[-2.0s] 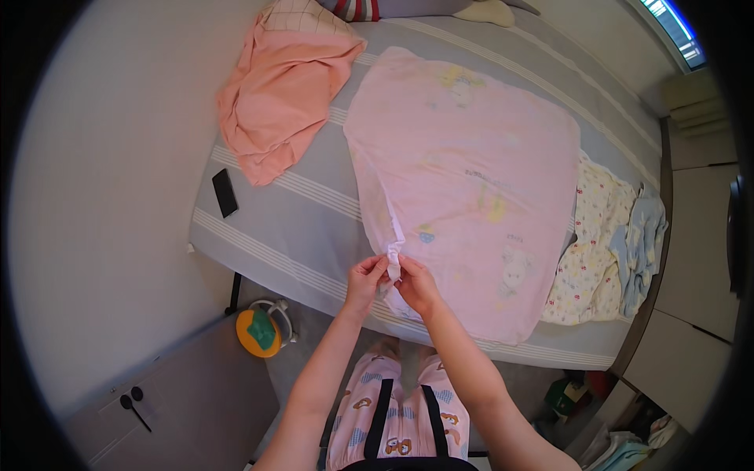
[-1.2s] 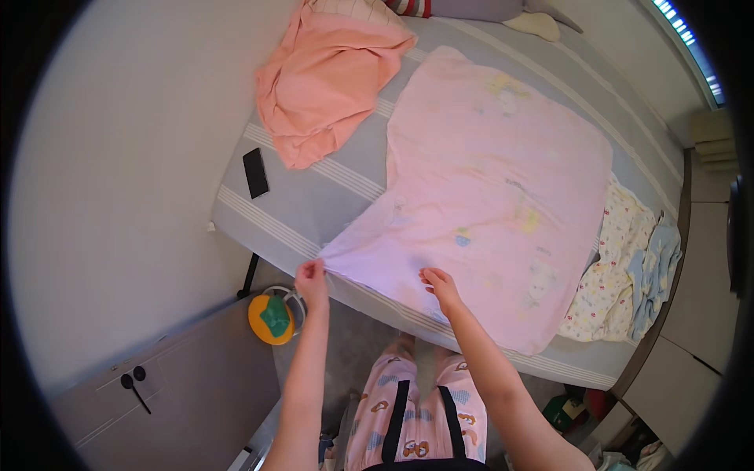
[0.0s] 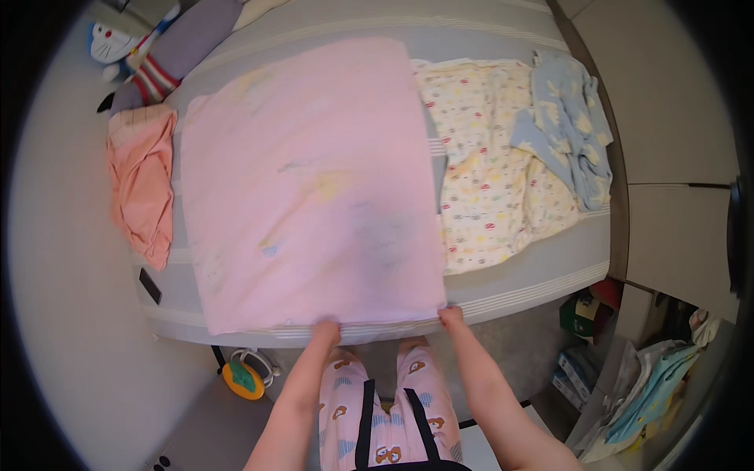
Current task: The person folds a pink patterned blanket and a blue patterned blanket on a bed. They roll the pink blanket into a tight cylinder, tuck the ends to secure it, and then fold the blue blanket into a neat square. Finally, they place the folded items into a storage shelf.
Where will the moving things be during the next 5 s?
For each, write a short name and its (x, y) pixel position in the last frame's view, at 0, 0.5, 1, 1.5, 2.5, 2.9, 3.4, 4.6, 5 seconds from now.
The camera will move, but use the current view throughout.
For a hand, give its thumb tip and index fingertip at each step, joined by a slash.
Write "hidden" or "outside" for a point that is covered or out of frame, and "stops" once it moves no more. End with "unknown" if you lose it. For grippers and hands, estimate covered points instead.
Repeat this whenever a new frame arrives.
pink cartoon blanket cover: (312, 188) (294, 174) stops
white mushroom-print blanket: (489, 165) (497, 153) (540, 185) (378, 216) (318, 226) (281, 238) (324, 266) (293, 226) (272, 166)
left hand: (335, 334)/(336, 333) (426, 249)/(422, 249) (505, 229)/(508, 197) (296, 264)/(293, 228) (231, 262)/(217, 259) (192, 302)/(190, 290) (252, 299)/(231, 293) (216, 226)/(215, 223) (158, 145)/(150, 140)
right hand: (440, 305)/(445, 305) (539, 226)/(540, 215) (510, 307)/(543, 275) (447, 231)/(457, 209) (405, 261)/(417, 255) (415, 279)/(410, 266) (422, 252)/(454, 233) (388, 174)/(394, 176) (408, 76)/(420, 68)

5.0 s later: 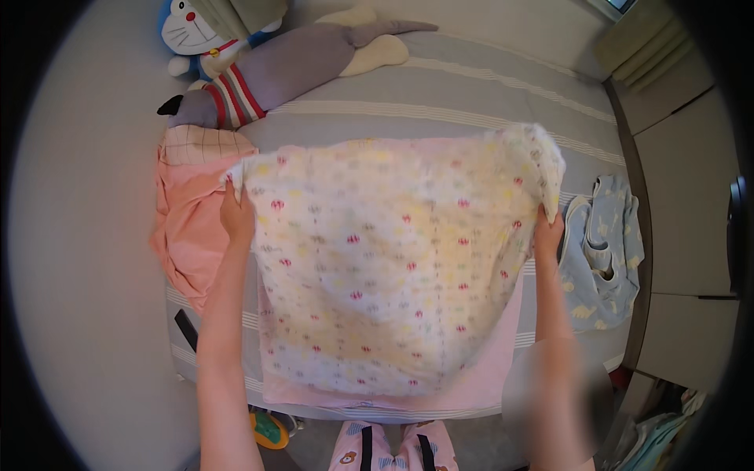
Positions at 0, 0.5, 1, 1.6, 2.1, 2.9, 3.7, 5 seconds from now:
white mushroom-print blanket: (389, 259) (392, 256) (392, 260) (361, 279) (373, 261) (379, 333) (400, 321) (388, 315)
left hand: (248, 192)/(237, 179) (276, 293)/(264, 283) (285, 358)/(283, 359) (240, 368)/(243, 357) (267, 378)/(273, 369) (225, 387)/(223, 380) (263, 390)/(260, 384) (275, 392)/(281, 385)
right hand: (538, 208)/(545, 200) (509, 310)/(511, 305) (458, 334)/(449, 332) (455, 334)/(442, 321) (426, 352)/(416, 351) (495, 396)/(502, 388) (524, 399)/(529, 394) (494, 398)/(489, 394)

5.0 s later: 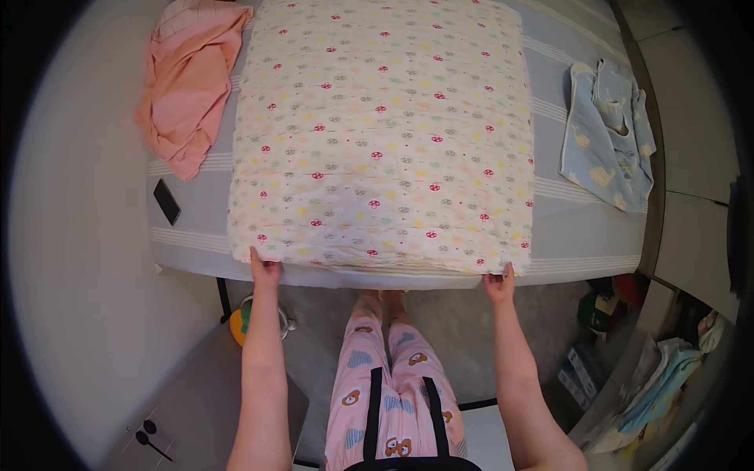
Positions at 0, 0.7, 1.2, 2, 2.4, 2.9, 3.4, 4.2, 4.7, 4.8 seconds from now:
pink cartoon blanket cover: hidden hidden hidden (377, 260) (374, 187) (380, 201) (378, 158) (376, 158) (373, 170) (377, 138)
white mushroom-print blanket: (383, 135) (390, 128) (386, 130) (382, 110) (379, 70) (385, 83) (384, 64) (385, 64) (382, 78) (381, 61)
left hand: (250, 247)/(259, 241) (234, 246)/(244, 240) (240, 246)/(239, 245) (225, 246)/(230, 245) (244, 174)/(244, 168) (284, 205)/(295, 189) (276, 149)/(275, 142) (257, 166)/(265, 149) (248, 165)/(257, 153) (252, 127)/(257, 114)
right hand: (510, 262)/(503, 259) (534, 241)/(525, 233) (501, 237)/(519, 229) (532, 252)/(527, 250) (532, 169)/(531, 163) (485, 232)/(483, 212) (498, 162)/(497, 155) (502, 178)/(498, 165) (510, 188)/(508, 176) (516, 159)/(517, 142)

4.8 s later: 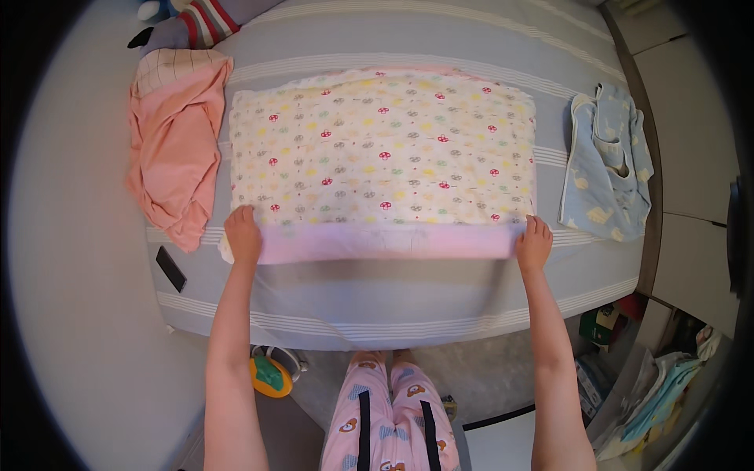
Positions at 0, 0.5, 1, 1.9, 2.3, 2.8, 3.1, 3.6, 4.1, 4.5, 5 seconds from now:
pink cartoon blanket cover: (386, 243) (384, 241) (385, 277) (388, 242) (388, 243) (390, 254) (393, 232) (399, 223) (440, 264) (547, 250) (522, 342)
white mushroom-print blanket: (383, 151) (382, 150) (386, 185) (383, 174) (384, 181) (389, 214) (393, 204) (431, 196) (533, 233) (607, 151) (615, 126)
left hand: (256, 229)/(259, 215) (293, 244)/(310, 226) (294, 283)/(304, 270) (308, 256)/(326, 239) (303, 263)/(314, 243) (292, 233)/(292, 216) (391, 257)/(398, 220) (392, 230)/(393, 202) (457, 292)/(475, 279) (519, 298)/(496, 232) (503, 356)/(459, 289)
right hand: (519, 238)/(521, 222) (485, 245)/(483, 220) (478, 292)/(477, 278) (476, 256)/(468, 231) (481, 256)/(474, 234) (488, 231)/(486, 217) (456, 265)/(454, 239) (440, 259)/(450, 229) (471, 257)/(487, 249) (533, 329)/(549, 267) (584, 359)/(598, 329)

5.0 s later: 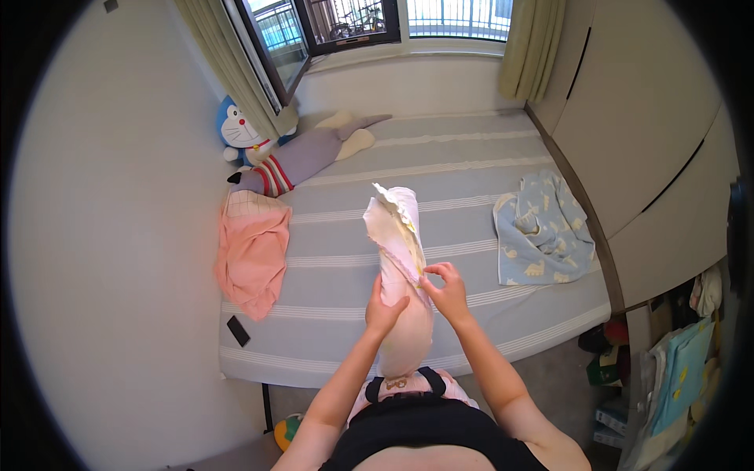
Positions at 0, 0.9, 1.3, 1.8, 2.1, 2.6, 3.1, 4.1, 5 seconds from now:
pink cartoon blanket cover: (403, 283) (416, 269) (417, 273) (394, 297) (402, 294) (411, 294) (414, 316) (425, 327) (433, 336)
white mushroom-print blanket: (401, 214) (416, 201) (414, 198) (362, 246) (369, 240) (392, 246) (403, 249) (408, 287) (424, 317)
left hand: (406, 298)/(383, 273) (422, 304)/(414, 299) (399, 291)/(404, 293) (373, 271)/(362, 268) (383, 277)/(385, 272) (395, 294)/(396, 283) (391, 277)/(387, 258) (397, 308)/(400, 305) (408, 316)/(415, 312)
right hand: (425, 281)/(429, 271) (425, 270)/(436, 262) (424, 270)/(438, 256) (408, 295)/(404, 285) (417, 289)/(412, 279) (425, 265)/(422, 244) (419, 282)/(417, 289) (420, 291)/(418, 282) (429, 300)/(421, 303)

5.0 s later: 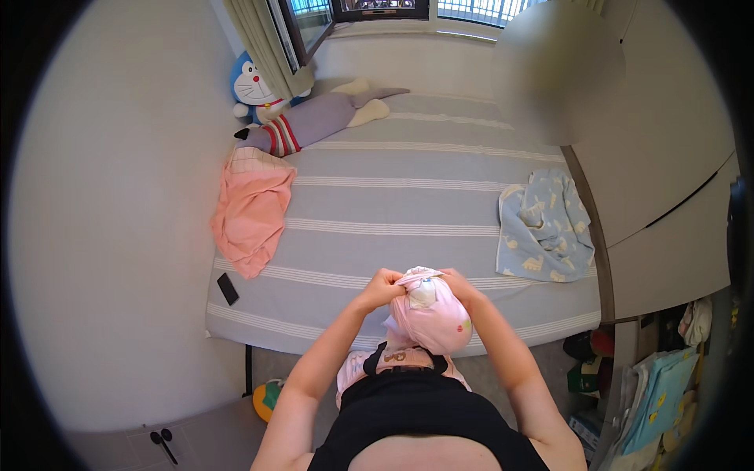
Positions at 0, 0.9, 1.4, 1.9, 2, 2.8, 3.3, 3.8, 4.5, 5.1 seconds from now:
pink cartoon blanket cover: (429, 312) (411, 264) (383, 278) (433, 259) (439, 258) (370, 269) (392, 281) (407, 291) (399, 279) (403, 302)
white mushroom-print blanket: (422, 291) hidden hidden hidden hidden hidden hidden (369, 255) (400, 213) hidden
left hand: (406, 288)/(413, 285) (390, 264)/(394, 254) (330, 235)/(331, 230) (418, 302)/(404, 278) (409, 299)/(400, 282) (375, 282)/(368, 273) (379, 276)/(381, 262) (396, 322)/(404, 281) (390, 248)/(384, 223) (393, 248)/(402, 257)
right hand: (429, 275)/(421, 277) (428, 290)/(451, 252) (439, 273)/(433, 257) (469, 254)/(464, 237) (478, 254)/(473, 237) (402, 299)/(408, 269) (398, 307)/(406, 296) (436, 247)/(425, 255) (425, 271)/(419, 262) (431, 257)/(421, 253)

